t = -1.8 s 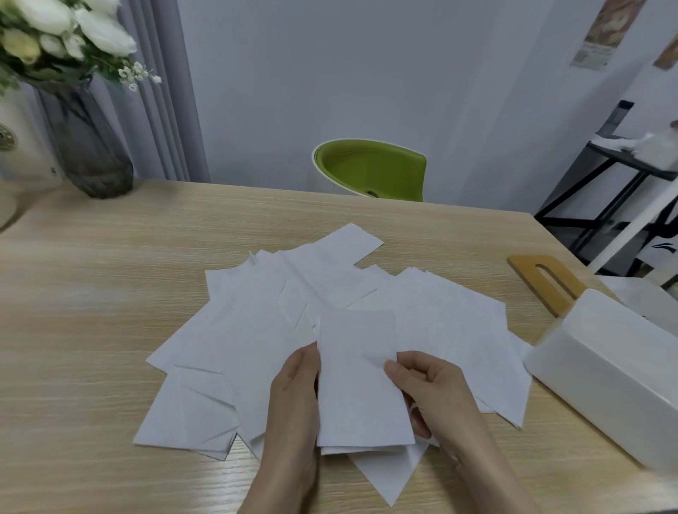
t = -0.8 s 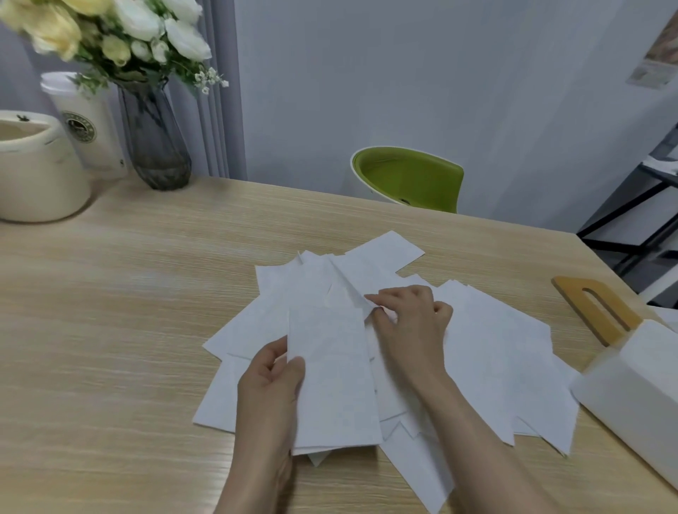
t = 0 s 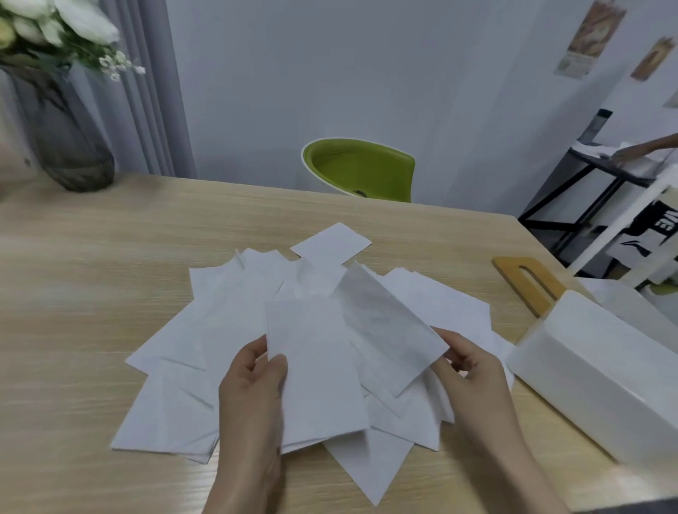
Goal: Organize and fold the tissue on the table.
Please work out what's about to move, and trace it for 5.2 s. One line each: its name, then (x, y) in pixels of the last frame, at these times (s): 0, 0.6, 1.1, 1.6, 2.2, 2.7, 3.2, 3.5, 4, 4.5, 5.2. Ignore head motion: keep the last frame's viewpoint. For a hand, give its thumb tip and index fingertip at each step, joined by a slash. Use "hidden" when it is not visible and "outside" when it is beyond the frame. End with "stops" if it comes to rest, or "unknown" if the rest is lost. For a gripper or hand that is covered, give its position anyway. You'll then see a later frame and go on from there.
stack of white tissues: (315, 371) (328, 378) (332, 379) (327, 387) (337, 391) (343, 380) (343, 346) (371, 355) (371, 363) (414, 345) (650, 347)
folded white tissue: (390, 329) (379, 323) (389, 302) (372, 364) (345, 370) (343, 372) hidden hidden hidden hidden hidden
left hand: (284, 359)/(291, 333) (297, 367)/(302, 340) (297, 362)/(304, 338) (303, 365)/(314, 343) (301, 354)/(311, 337) (317, 345)/(313, 333) (323, 343)/(299, 320) (321, 329)/(297, 300) (330, 347)/(310, 297) (373, 332)/(375, 297) (597, 321)/(598, 299)
right hand: (427, 351)/(412, 330) (396, 314)/(390, 317) (425, 300)/(420, 292) (397, 349)/(391, 355) (375, 364)/(370, 367) (368, 376)/(365, 374) (378, 368)/(370, 394) (397, 367)/(379, 360) (399, 361)/(387, 336) (446, 363)/(448, 324) (676, 368)/outside

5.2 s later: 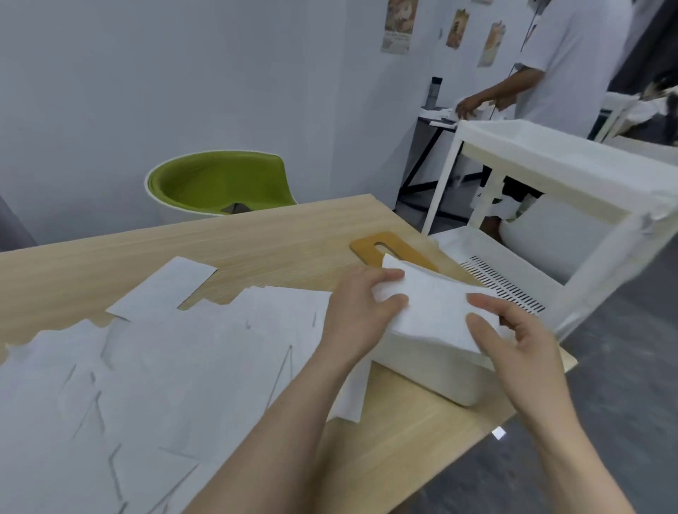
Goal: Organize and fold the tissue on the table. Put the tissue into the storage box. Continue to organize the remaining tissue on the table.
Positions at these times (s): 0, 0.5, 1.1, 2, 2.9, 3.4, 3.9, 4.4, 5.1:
stack of white tissues: (436, 307) (442, 327) (432, 328) (402, 325) hidden hidden hidden hidden hidden
small stack of white tissues: hidden hidden hidden hidden (227, 400) (228, 395) (213, 413) (59, 479) outside
folded white tissue: hidden hidden hidden hidden outside outside outside (10, 507) (12, 497)
left hand: (404, 292)/(403, 269) (404, 298)/(414, 296) (406, 299)/(393, 318) (343, 310)/(350, 287) (176, 412)/(199, 370) (198, 394)/(186, 367) (169, 409)/(177, 388) (2, 487)/(1, 454) outside
right hand: (467, 314)/(465, 294) (470, 325)/(456, 330) (457, 327)/(457, 351) (390, 329)/(381, 313) (234, 394)/(257, 360) (239, 402)/(239, 412) (245, 399)/(232, 410) (132, 420)/(113, 410) (38, 448)/(39, 449)

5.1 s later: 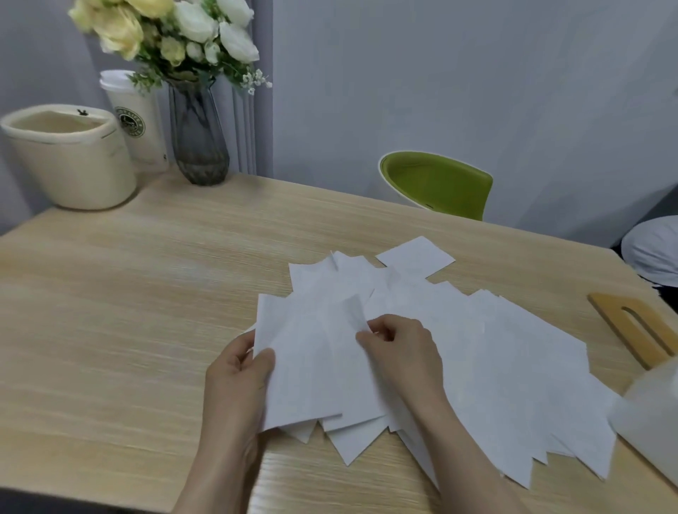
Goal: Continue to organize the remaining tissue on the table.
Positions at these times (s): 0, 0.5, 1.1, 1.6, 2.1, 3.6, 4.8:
small stack of white tissues: (299, 360) (343, 365) (357, 370) (360, 370) (376, 370) (430, 385) (404, 378)
folded white tissue: (353, 355) (432, 333) (361, 358) (361, 365) hidden hidden hidden
folded white tissue: hidden hidden hidden hidden (478, 393) (504, 405) (450, 404)
left hand: (274, 353)/(277, 326) (307, 344)/(323, 336) (324, 341)/(345, 337) (328, 336)/(346, 336) (350, 353)/(363, 336) (406, 366)/(419, 353) (396, 360)/(415, 350)
right hand: (363, 332)/(361, 333) (457, 311)/(450, 309) (388, 329)/(382, 334) (387, 336)/(381, 338) (472, 367)/(497, 342) (503, 410)/(543, 376) (479, 381)/(477, 378)

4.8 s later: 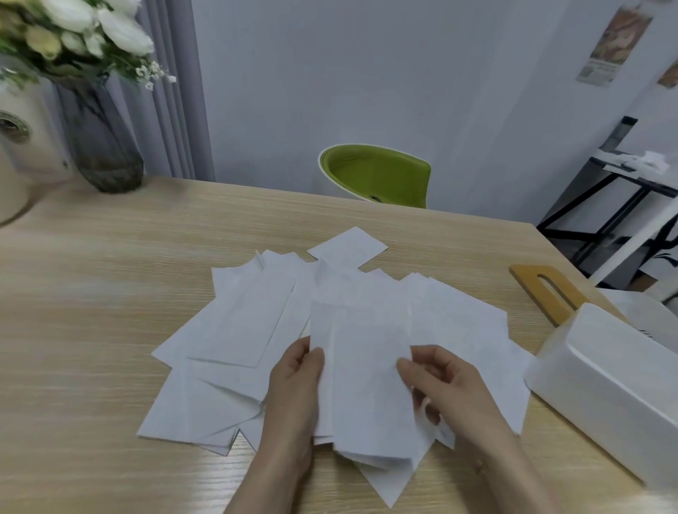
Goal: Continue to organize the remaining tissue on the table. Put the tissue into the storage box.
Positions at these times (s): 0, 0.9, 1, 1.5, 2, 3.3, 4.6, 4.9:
small stack of white tissues: (328, 371) (351, 380) (352, 379) (354, 368) (347, 348) (572, 348) (644, 391) (622, 383)
folded white tissue: (373, 390) (367, 364) (360, 365) (354, 364) hidden hidden hidden hidden
left hand: (319, 354)/(337, 341) (322, 344)/(340, 340) (323, 342)/(342, 341) (324, 349)/(336, 333) (326, 328)/(318, 306) (520, 324)/(535, 306) (616, 357)/(594, 368) (612, 345)/(617, 339)
right hand: (397, 363)/(397, 360) (389, 350)/(386, 351) (384, 350)/(381, 352) (380, 353)/(386, 330) (381, 368)/(400, 324) (611, 367)/(612, 356) outside/(643, 412) (677, 395)/(646, 394)

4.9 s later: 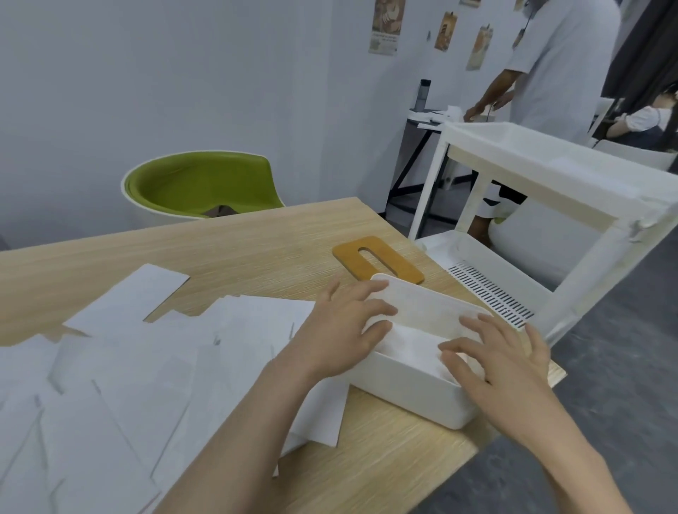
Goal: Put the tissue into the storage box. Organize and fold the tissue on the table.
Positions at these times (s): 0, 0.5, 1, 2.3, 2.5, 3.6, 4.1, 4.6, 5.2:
thin stack of white tissues: hidden (235, 402) (235, 402) (224, 405) (209, 419) (165, 466) (169, 466) (169, 465) (174, 462)
left hand: (389, 315)/(398, 304) (178, 417)/(203, 382) (42, 501)/(75, 445) (156, 461)/(160, 434) (154, 452)/(170, 454) (106, 492)/(120, 455) (110, 493)/(125, 455) (111, 491)/(122, 456) (111, 488)/(127, 451)
right hand: (445, 342)/(431, 346) (280, 419)/(265, 405) (173, 467)/(179, 411) (212, 468)/(204, 445) (186, 506)/(165, 481) (251, 439)/(276, 388) (256, 408)/(302, 358) (265, 410)/(288, 363) (268, 409)/(264, 393)

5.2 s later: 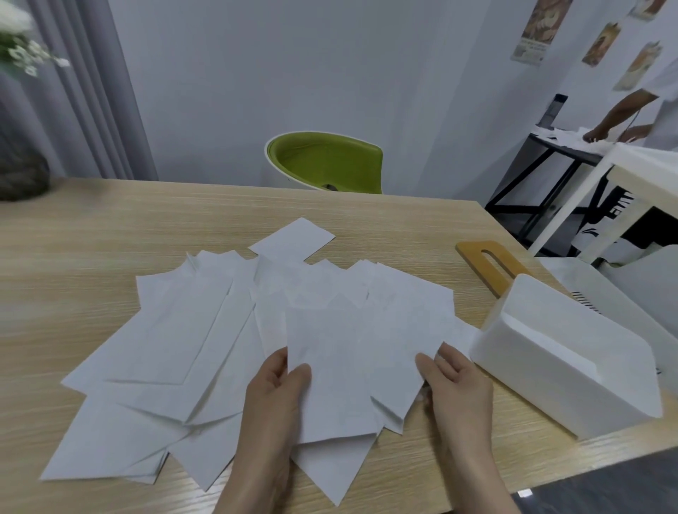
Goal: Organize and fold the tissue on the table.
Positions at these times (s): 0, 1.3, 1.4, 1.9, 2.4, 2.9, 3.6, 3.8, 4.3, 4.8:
thin stack of white tissues: (332, 374) (329, 378) (328, 378) (317, 366) (204, 364) (124, 362) (158, 358) (176, 357) (173, 365) (171, 367)
folded white tissue: (408, 355) (332, 365) (332, 365) (318, 364) hidden hidden hidden hidden hidden hidden
folded white tissue: (173, 331) (173, 331) (173, 331) (173, 331) (173, 331) (216, 319) (268, 305) (295, 292) (205, 350) (206, 353)
left hand: (307, 372)/(320, 350) (291, 359)/(309, 349) (291, 358)/(309, 348) (280, 357)/(297, 340) (181, 363)/(175, 331) (98, 370)/(92, 340) (132, 366)/(126, 335) (152, 365)/(149, 334) (144, 351)/(150, 335) (115, 346)/(147, 330)
right hand: (418, 357)/(417, 343) (349, 345)/(349, 349) (346, 348)/(348, 351) (342, 347)/(338, 337) (243, 345)/(235, 336) (204, 332)/(211, 323) (276, 312)/(263, 313) (309, 300)/(297, 296) (218, 348)/(201, 347) (215, 349)/(193, 348)

